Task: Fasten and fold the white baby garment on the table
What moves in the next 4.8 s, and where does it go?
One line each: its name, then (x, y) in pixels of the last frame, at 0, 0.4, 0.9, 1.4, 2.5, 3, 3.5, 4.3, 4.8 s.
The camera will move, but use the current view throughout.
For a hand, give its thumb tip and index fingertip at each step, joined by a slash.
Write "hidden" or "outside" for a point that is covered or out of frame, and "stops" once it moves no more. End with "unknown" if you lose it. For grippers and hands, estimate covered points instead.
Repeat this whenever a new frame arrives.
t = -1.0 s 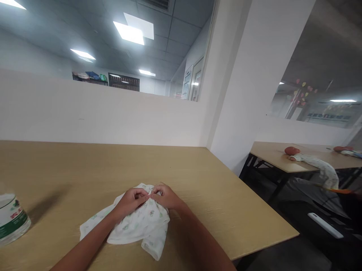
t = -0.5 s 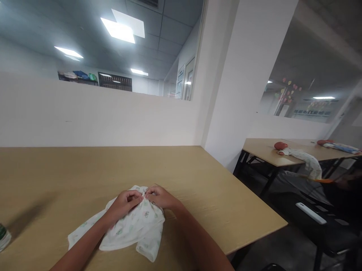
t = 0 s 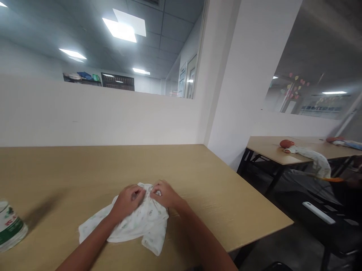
white patterned baby shirt: (139, 221) (137, 217) (140, 223) (152, 209) (141, 225) (153, 235) (143, 228) (142, 244) (142, 246)
left hand: (145, 189)/(141, 195) (134, 189)/(131, 186) (144, 180)/(140, 184) (140, 175)/(132, 175) (123, 193)/(117, 200) (120, 218)/(108, 219) (75, 207)/(77, 210) (132, 199)/(120, 206) (127, 201)/(120, 207)
right hand: (151, 194)/(152, 196) (159, 209)/(158, 206) (165, 189)/(169, 177) (181, 189)/(184, 191) (188, 202)/(188, 207) (199, 188)/(200, 194) (213, 187)/(210, 188) (172, 195)/(172, 196) (174, 202)/(176, 204)

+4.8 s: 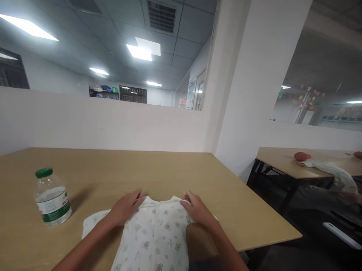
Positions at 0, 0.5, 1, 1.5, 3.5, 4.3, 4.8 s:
white patterned baby shirt: (156, 233) (153, 235) (152, 232) (154, 226) (150, 220) (159, 206) (158, 206)
left hand: (145, 195)/(138, 201) (140, 194)/(138, 201) (135, 197)/(134, 192) (128, 189)/(125, 190) (133, 183)/(128, 189) (117, 189)/(113, 193) (133, 181)/(129, 181)
right hand: (183, 200)/(184, 202) (191, 212)/(184, 212) (195, 206)/(192, 206) (201, 200)/(191, 196) (187, 182)/(192, 187) (202, 189)/(201, 189) (190, 182)/(187, 178)

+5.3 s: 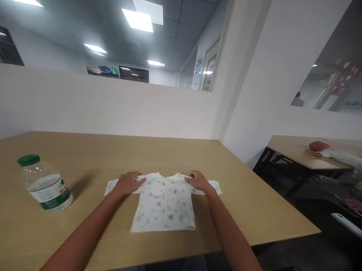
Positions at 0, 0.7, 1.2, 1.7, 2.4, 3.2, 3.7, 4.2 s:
white patterned baby shirt: (164, 201) (165, 205) (160, 146) (157, 198) (160, 193) (163, 189) (165, 187) (167, 185)
left hand: (146, 177)/(139, 177) (133, 179)/(129, 182) (121, 142)/(116, 143) (119, 193)/(109, 197) (156, 180)/(159, 171) (143, 177)/(145, 169) (118, 186)/(115, 185) (121, 171)/(120, 171)
right hand: (186, 178)/(191, 178) (200, 176)/(210, 178) (208, 147)/(212, 151) (206, 190)/(210, 196) (177, 222)/(175, 225) (183, 172)/(181, 166) (211, 184)/(213, 183) (216, 178)/(214, 176)

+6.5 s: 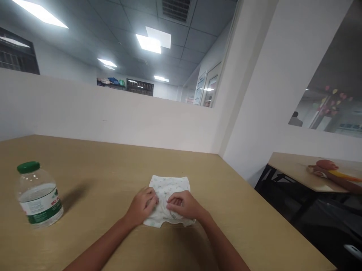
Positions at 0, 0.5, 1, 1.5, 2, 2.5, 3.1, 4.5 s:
white patterned baby shirt: (166, 199) (170, 199) (171, 199) (169, 209) (167, 211) (166, 207) (165, 211) (165, 228)
left hand: (158, 195)/(157, 203) (165, 206)/(166, 192) (165, 209)/(165, 193) (166, 217)/(162, 197) (157, 186)/(150, 188) (153, 183)/(154, 174) (152, 186)/(153, 184) (147, 214)/(146, 207)
right hand: (169, 206)/(170, 205) (178, 208)/(178, 209) (178, 207)/(177, 207) (181, 215)/(178, 216) (187, 187)/(190, 189) (185, 185)/(185, 181) (189, 188)/(190, 188) (186, 216)/(185, 207)

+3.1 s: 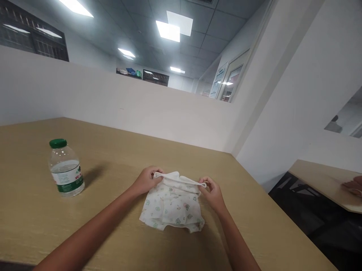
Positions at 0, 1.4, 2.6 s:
white patterned baby shirt: (173, 203) (171, 220) (176, 207)
left hand: (162, 177)/(162, 176) (155, 203)/(154, 196) (167, 193)/(168, 189)
right hand: (199, 185)/(200, 185) (194, 212)/(193, 203) (189, 202)/(188, 192)

